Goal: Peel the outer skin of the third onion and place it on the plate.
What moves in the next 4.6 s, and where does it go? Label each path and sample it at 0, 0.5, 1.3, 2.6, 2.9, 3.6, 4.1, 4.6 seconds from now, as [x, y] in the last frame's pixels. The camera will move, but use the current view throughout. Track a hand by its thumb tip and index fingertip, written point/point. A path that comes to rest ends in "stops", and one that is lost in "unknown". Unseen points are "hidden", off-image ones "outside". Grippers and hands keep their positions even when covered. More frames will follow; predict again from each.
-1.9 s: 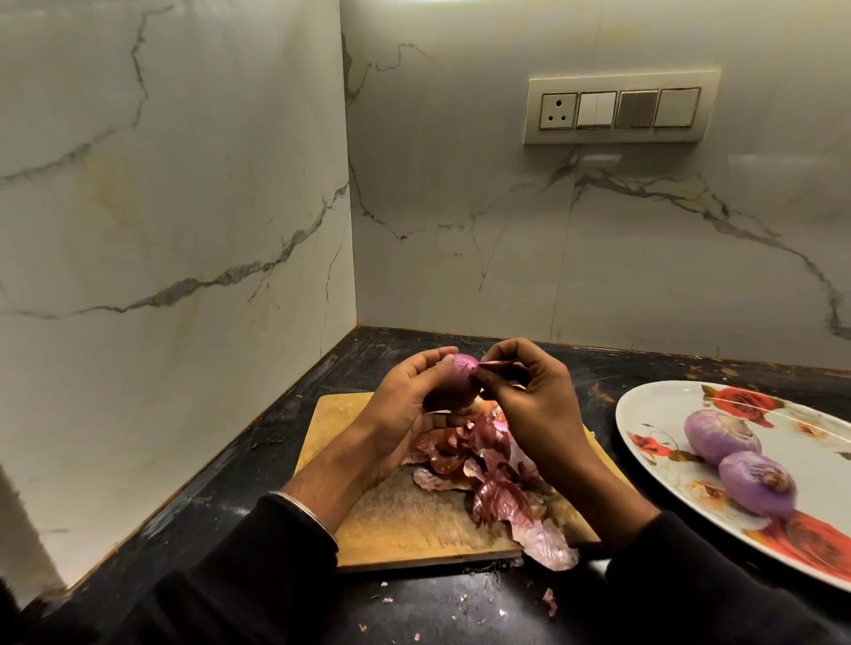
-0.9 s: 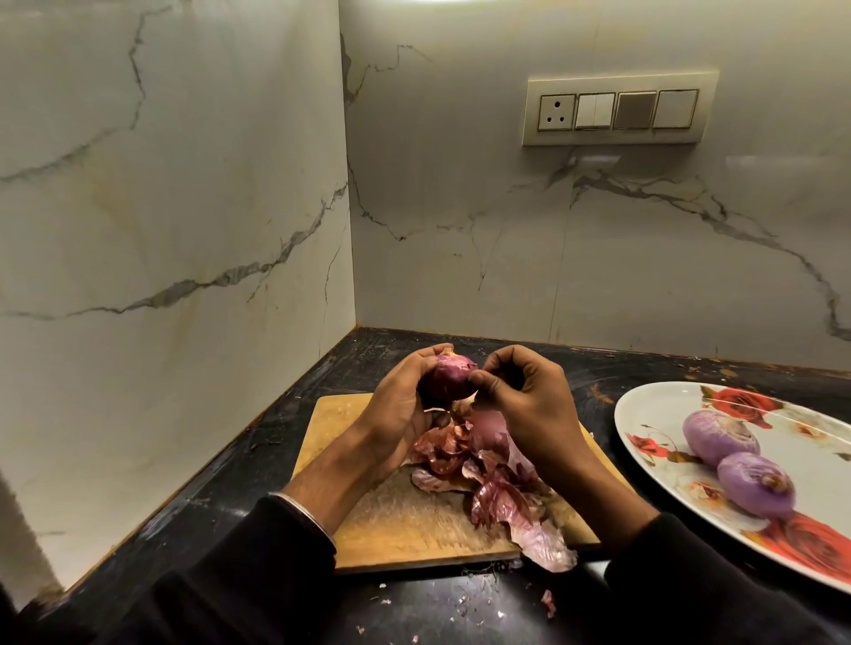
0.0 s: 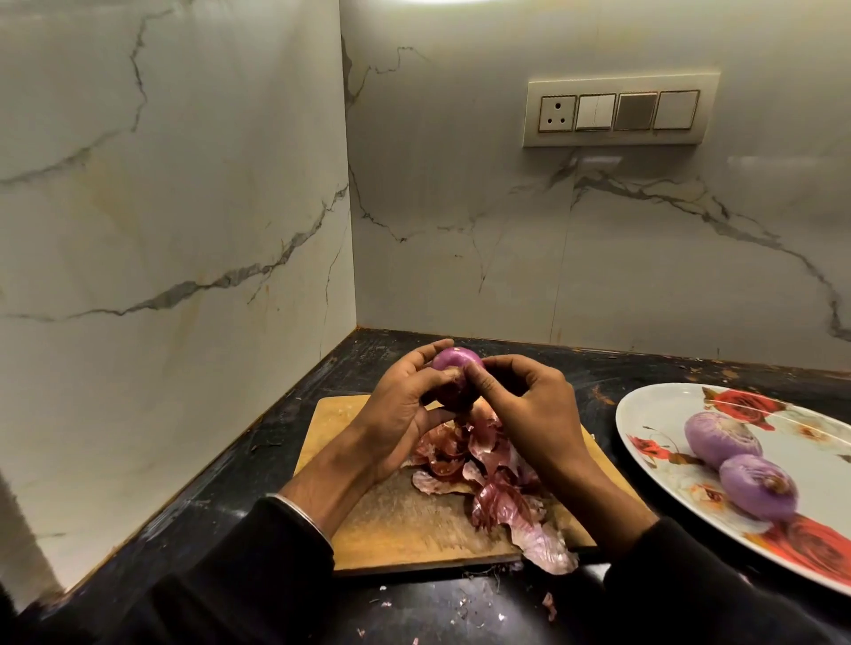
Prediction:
red onion: [456, 376] [452, 374] [457, 372] [453, 368] [440, 365] [444, 374] [449, 378] [448, 367]
left hand: [451, 369]/[456, 348] [453, 368]/[451, 345] [459, 378]/[457, 346] [450, 366]/[453, 346] [435, 345]/[435, 352] [444, 348]/[449, 356] [451, 360]/[456, 355] [455, 371]/[455, 341]
right hand: [471, 368]/[476, 357] [481, 370]/[475, 359] [490, 359]/[484, 352] [508, 358]/[503, 364] [480, 381]/[476, 368] [465, 374]/[465, 354] [474, 366]/[467, 367] [478, 365]/[476, 351]

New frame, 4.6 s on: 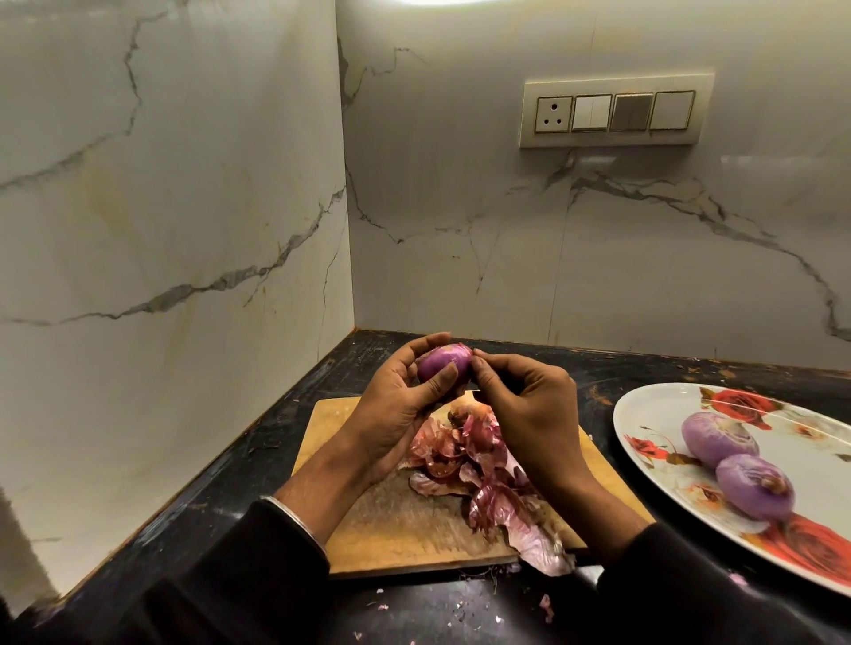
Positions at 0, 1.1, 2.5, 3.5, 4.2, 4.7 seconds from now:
left hand: [452, 373]/[452, 342] [455, 376]/[456, 346] [446, 360]/[451, 344] [454, 367]/[460, 344] [443, 357]/[459, 358] [432, 348]/[453, 353]
right hand: [475, 366]/[473, 353] [489, 364]/[487, 358] [472, 369]/[474, 352] [480, 360]/[477, 357] [495, 362]/[490, 362] [503, 360]/[497, 361]

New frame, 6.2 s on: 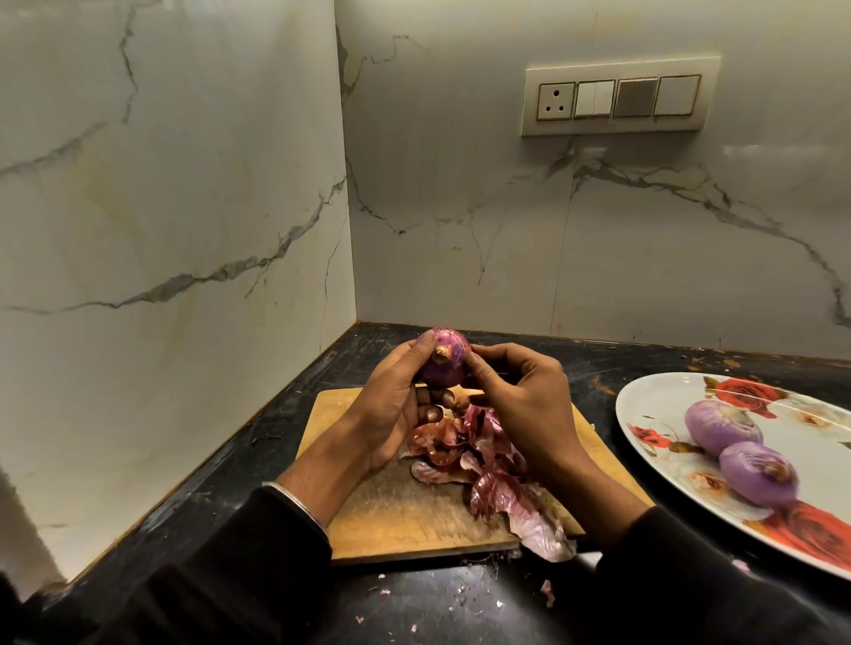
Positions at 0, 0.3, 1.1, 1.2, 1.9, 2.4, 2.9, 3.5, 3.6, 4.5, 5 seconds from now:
red onion: [444, 359] [449, 360] [448, 362] [449, 362] [454, 364] [450, 364] [452, 368] [451, 370] [452, 368] [442, 369] [447, 378]
left hand: [433, 334]/[452, 346] [448, 342]/[454, 348] [450, 346]/[454, 347] [450, 347]/[455, 347] [454, 349]/[463, 352] [450, 349]/[458, 352] [456, 352]/[460, 357] [457, 353]/[462, 356] [456, 353]/[463, 352] [427, 332]/[447, 361] [435, 335]/[454, 363]
right hand: [471, 358]/[468, 350] [474, 356]/[471, 343] [476, 356]/[468, 370] [475, 358]/[470, 370] [481, 362]/[475, 367] [478, 354]/[478, 329] [482, 354]/[471, 339] [481, 350]/[474, 342] [484, 349]/[476, 342] [454, 385]/[465, 352] [475, 372]/[470, 364]

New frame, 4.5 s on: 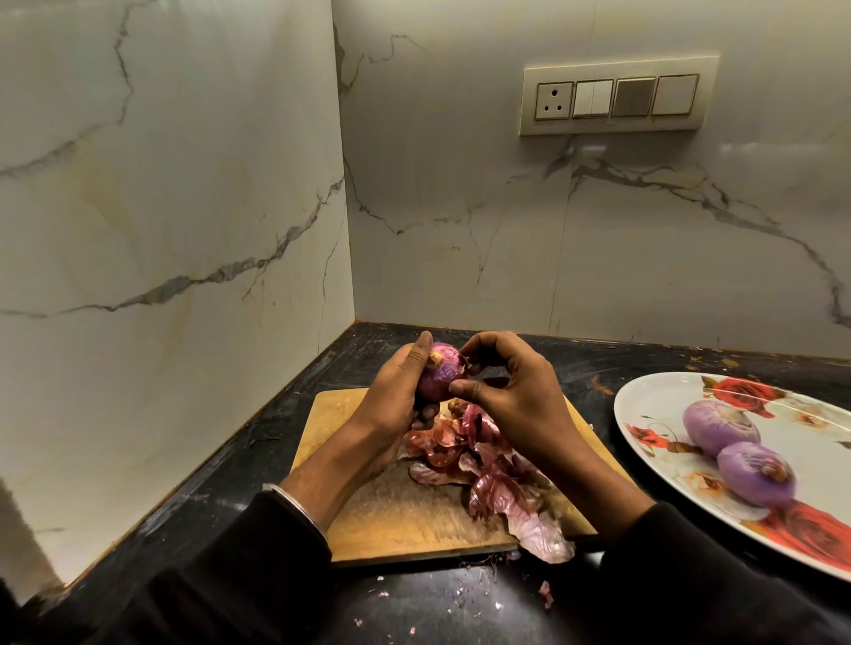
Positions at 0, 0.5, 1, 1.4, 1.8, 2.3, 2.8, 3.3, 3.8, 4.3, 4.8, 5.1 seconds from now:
red onion: [440, 371] [446, 380] [448, 377] [442, 370] [432, 361] [438, 369] [429, 362] [441, 367] [453, 373] [450, 364] [464, 374] [465, 372]
left hand: [425, 334]/[445, 362] [433, 337]/[453, 365] [431, 336]/[453, 367] [423, 333]/[445, 360] [406, 332]/[426, 350] [418, 336]/[436, 355] [407, 334]/[427, 349] [429, 333]/[445, 350] [441, 349]/[453, 349] [440, 351]/[453, 338] [457, 360]/[462, 348] [443, 350]/[470, 349]
right hand: [452, 387]/[464, 354] [473, 374]/[468, 366] [480, 371]/[472, 371] [486, 375]/[475, 368] [475, 369]/[468, 364] [458, 371]/[463, 348] [482, 364]/[467, 358] [459, 365]/[462, 343] [478, 367]/[478, 357] [464, 365]/[468, 341] [492, 364]/[485, 361] [493, 361]/[480, 360]

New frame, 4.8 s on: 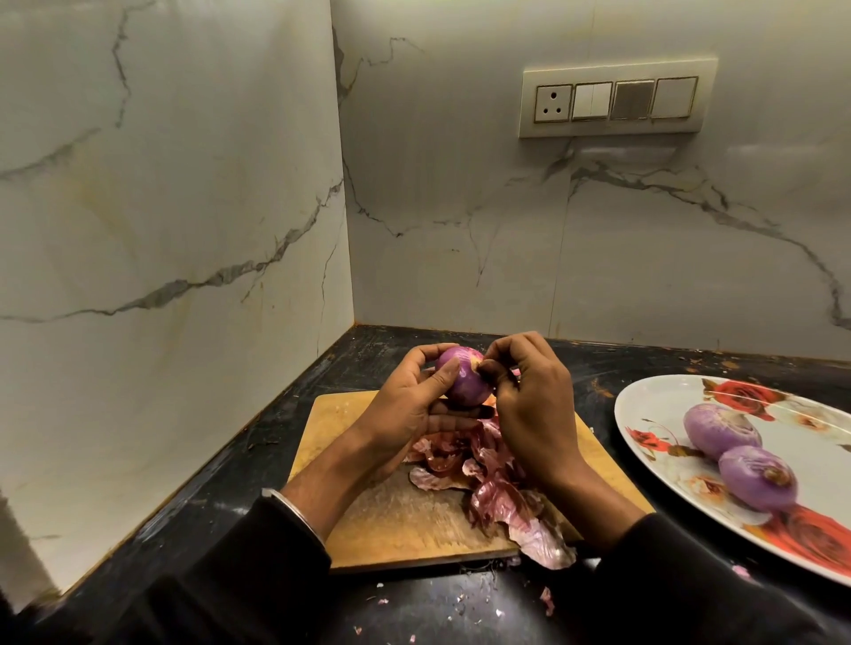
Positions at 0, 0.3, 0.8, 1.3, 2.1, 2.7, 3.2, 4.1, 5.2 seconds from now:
red onion: [464, 376] [465, 375] [454, 368] [454, 375] [444, 376] [451, 369] [464, 380] [460, 372] [453, 365]
left hand: [457, 363]/[461, 351] [443, 353]/[469, 352] [429, 345]/[458, 352] [430, 345]/[459, 358] [417, 346]/[453, 369] [446, 353]/[452, 351] [480, 398]/[459, 357] [446, 361]/[460, 355] [445, 362]/[449, 342]
right hand: [492, 366]/[485, 364] [492, 364]/[480, 363] [481, 359]/[474, 352] [469, 369]/[469, 364] [473, 365]/[464, 370] [474, 355]/[471, 350] [499, 366]/[487, 360] [507, 361]/[494, 362] [478, 355]/[474, 347]

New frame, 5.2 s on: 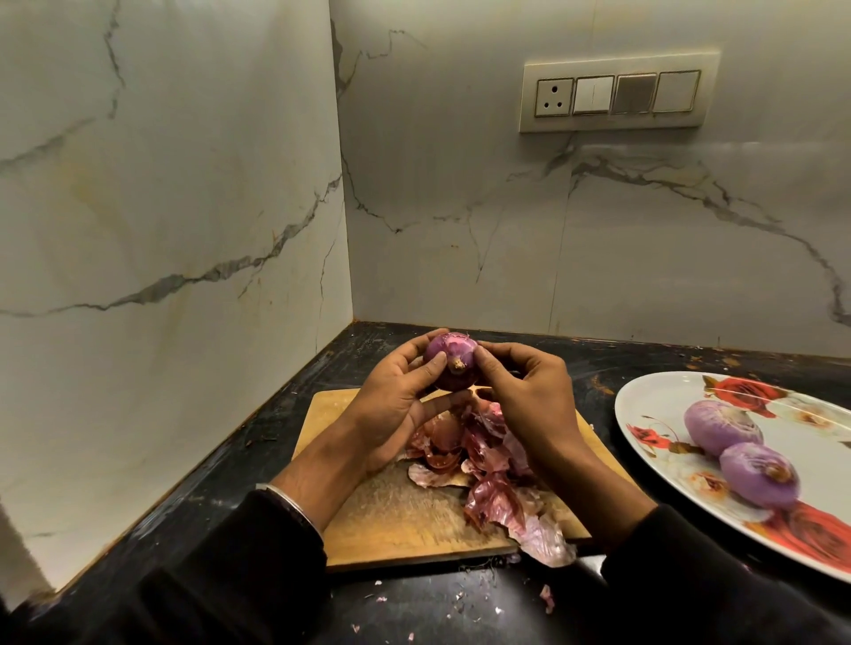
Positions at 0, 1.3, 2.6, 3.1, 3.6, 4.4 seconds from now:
left hand: [445, 359]/[449, 338] [454, 374]/[453, 341] [457, 367]/[461, 342] [449, 362]/[456, 343] [436, 349]/[447, 336] [449, 352]/[453, 347]
right hand: [478, 351]/[474, 343] [482, 350]/[474, 348] [485, 341]/[475, 355] [483, 351]/[479, 359] [505, 351]/[491, 358] [476, 353]/[473, 335]

